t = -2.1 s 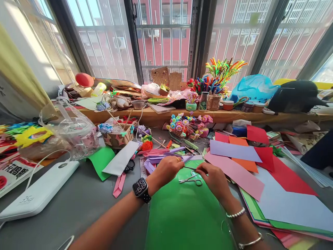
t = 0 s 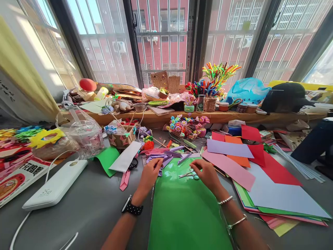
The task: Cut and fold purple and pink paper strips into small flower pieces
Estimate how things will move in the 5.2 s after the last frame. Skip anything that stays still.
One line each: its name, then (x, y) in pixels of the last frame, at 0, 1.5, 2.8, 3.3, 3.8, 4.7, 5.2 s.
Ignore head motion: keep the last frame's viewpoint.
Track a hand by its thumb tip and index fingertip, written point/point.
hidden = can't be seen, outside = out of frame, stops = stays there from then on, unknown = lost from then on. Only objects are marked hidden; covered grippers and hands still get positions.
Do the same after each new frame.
folded purple paper petal stack: hidden hidden (187, 160) (186, 161) (186, 163) (176, 154) (166, 157)
left hand: (162, 160)/(165, 160) (173, 167)/(174, 165) (187, 162)/(186, 157) (188, 162)/(186, 160) (189, 163)/(190, 161) (177, 158)/(178, 159) (169, 162)/(167, 163)
right hand: (191, 164)/(190, 168) (194, 162)/(195, 163) (187, 158)/(188, 162) (187, 160)/(189, 160) (187, 160)/(191, 163) (190, 157)/(187, 158) (184, 161)/(183, 164)

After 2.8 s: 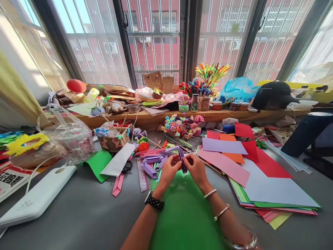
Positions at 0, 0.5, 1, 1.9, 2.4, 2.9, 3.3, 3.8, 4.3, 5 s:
folded purple paper petal stack: (183, 160) (182, 161) (182, 163) (171, 154) (161, 158) (175, 161) (178, 161) (172, 161) (176, 165) (183, 168)
folded purple paper petal: hidden hidden hidden hidden hidden (182, 158) (185, 163) (187, 162) (182, 168) hidden
left hand: (183, 162)/(181, 157) (184, 162)/(182, 160) (185, 163)/(185, 160) (173, 158)/(174, 160) (165, 163)/(162, 165) (183, 164)/(180, 168) (187, 164)/(184, 169) (179, 156)/(179, 164) (176, 154)/(182, 161) (182, 157)/(190, 161)

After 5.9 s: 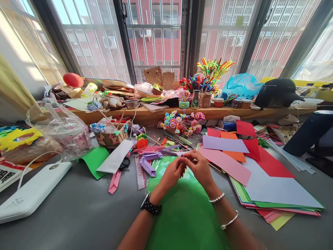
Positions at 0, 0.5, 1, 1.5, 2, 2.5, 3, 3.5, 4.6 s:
folded purple paper petal stack: (182, 162) (182, 161) (150, 153) (153, 151) (168, 158) (169, 155) (174, 160) (167, 156) (166, 158)
folded purple paper petal: hidden hidden hidden hidden (179, 154) (179, 162) (181, 161) (180, 164) (176, 163)
left hand: (186, 161)/(185, 166) (185, 163)/(184, 169) (153, 158)/(151, 153) (155, 156)/(154, 155) (178, 161)/(175, 162) (181, 158)/(179, 162) (181, 161)/(179, 167) (177, 155)/(176, 157) (176, 158)/(176, 162)
right hand: (182, 157)/(182, 157) (184, 155)/(185, 160) (180, 157)/(179, 165) (180, 158)/(179, 165) (181, 156)/(179, 160) stops

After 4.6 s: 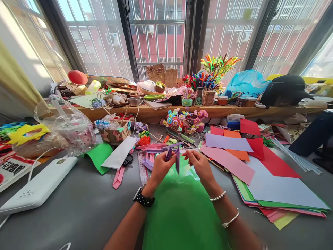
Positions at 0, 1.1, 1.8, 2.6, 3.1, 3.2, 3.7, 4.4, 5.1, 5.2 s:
folded purple paper petal: (178, 160) (185, 148) (176, 150) (178, 148) (178, 147) (178, 147) (178, 148) (178, 149) (174, 147) (173, 147)
left hand: (179, 155)/(178, 158) (184, 156)/(181, 160) (179, 154)/(176, 163) (184, 159)/(181, 165) (182, 159)/(179, 166) (182, 159)/(179, 166) (182, 159)/(178, 165) (181, 158)/(178, 164) (179, 155)/(177, 159) (179, 155)/(177, 159)
right hand: (187, 150)/(183, 155) (196, 147)/(194, 150) (182, 156)/(184, 162) (186, 153)/(186, 162) (182, 155)/(188, 164) (183, 155)/(188, 165) (184, 155)/(189, 166) (184, 154)/(187, 165) (183, 156)/(181, 158) (183, 155)/(182, 158)

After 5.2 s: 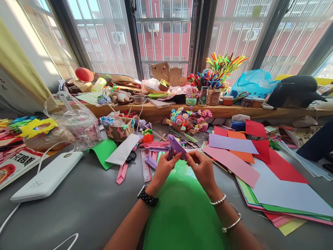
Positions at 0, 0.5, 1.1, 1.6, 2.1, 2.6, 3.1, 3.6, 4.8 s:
folded purple paper petal stack: (171, 153) (171, 154) (168, 153) (176, 157) (169, 152) (170, 153) (167, 152) (164, 151) (159, 149)
folded purple paper petal: (177, 146) (177, 146) (176, 144) (186, 152) (184, 156) (179, 152) (178, 152) (178, 153) (178, 155)
left hand: (183, 154)/(180, 158) (185, 155)/(181, 160) (181, 152)/(181, 158) (189, 159)/(188, 163) (182, 154)/(182, 155) (180, 152)/(183, 154) (178, 150)/(180, 158) (175, 150)/(175, 156) (173, 150)/(172, 151)
right hand: (187, 155)/(185, 157) (189, 156)/(185, 152) (188, 159)/(181, 150) (188, 153)/(186, 152) (185, 156)/(184, 156) (187, 157)/(182, 154) (186, 158)/(179, 151) (183, 156)/(179, 153) (183, 159)/(181, 158)

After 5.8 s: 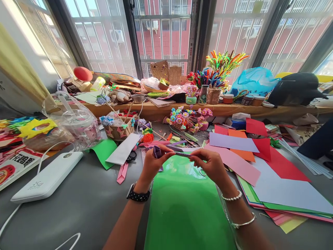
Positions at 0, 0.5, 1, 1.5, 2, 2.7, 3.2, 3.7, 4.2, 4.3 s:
folded purple paper petal stack: (157, 152) (167, 152) (172, 153) (180, 157) (179, 156) (179, 156) (182, 160) (185, 171) stops
left hand: (174, 154)/(172, 152) (180, 155)/(179, 156) (171, 145)/(179, 153) (182, 150)/(183, 158) (184, 152)/(185, 155) (185, 152)/(184, 158) (183, 156)/(191, 163) (192, 161)/(191, 172) (195, 165)/(192, 174) (195, 167)/(193, 174)
right hand: (190, 157)/(190, 158) (186, 159)/(186, 161) (187, 155)/(187, 155) (182, 159)/(180, 162) (182, 159)/(178, 163) (184, 160)/(181, 165) (189, 153)/(185, 151) unknown

